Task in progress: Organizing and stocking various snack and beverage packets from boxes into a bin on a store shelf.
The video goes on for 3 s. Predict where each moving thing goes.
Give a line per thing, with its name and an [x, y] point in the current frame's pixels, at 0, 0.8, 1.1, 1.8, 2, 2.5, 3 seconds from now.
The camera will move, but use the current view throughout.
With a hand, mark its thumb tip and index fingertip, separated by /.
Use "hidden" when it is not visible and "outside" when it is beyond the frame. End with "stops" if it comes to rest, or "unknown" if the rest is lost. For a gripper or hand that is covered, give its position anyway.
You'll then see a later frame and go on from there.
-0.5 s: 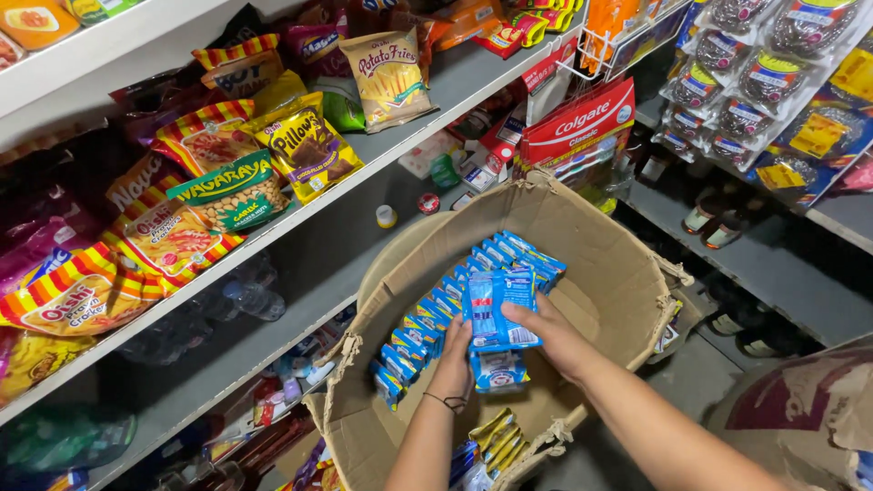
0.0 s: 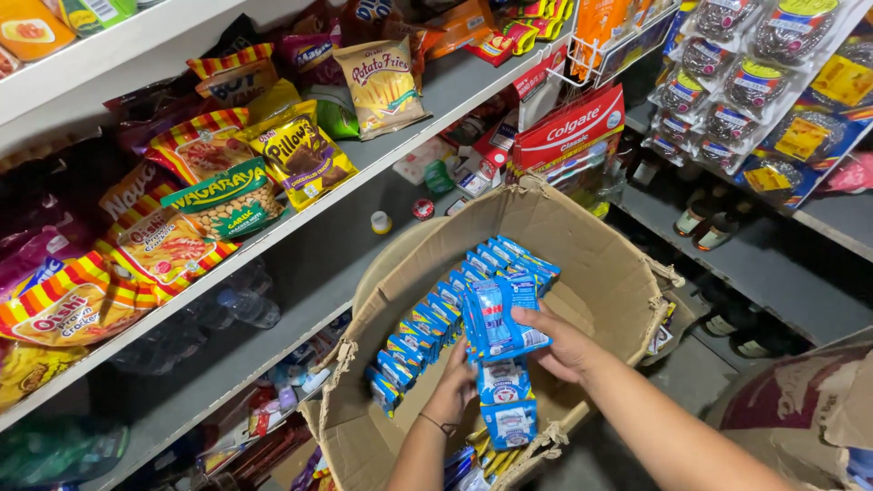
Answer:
bundle of blue sachets: [502, 327] [506, 326] [564, 315] outside outside outside [833, 380]
left hand: [472, 354]/[476, 330] [434, 308]/[471, 298] [521, 315]/[518, 270] outside outside outside [804, 365]/[779, 339]
right hand: [521, 308]/[502, 288] [521, 320]/[503, 290] [590, 322]/[570, 276] outside outside outside [863, 416]/outside

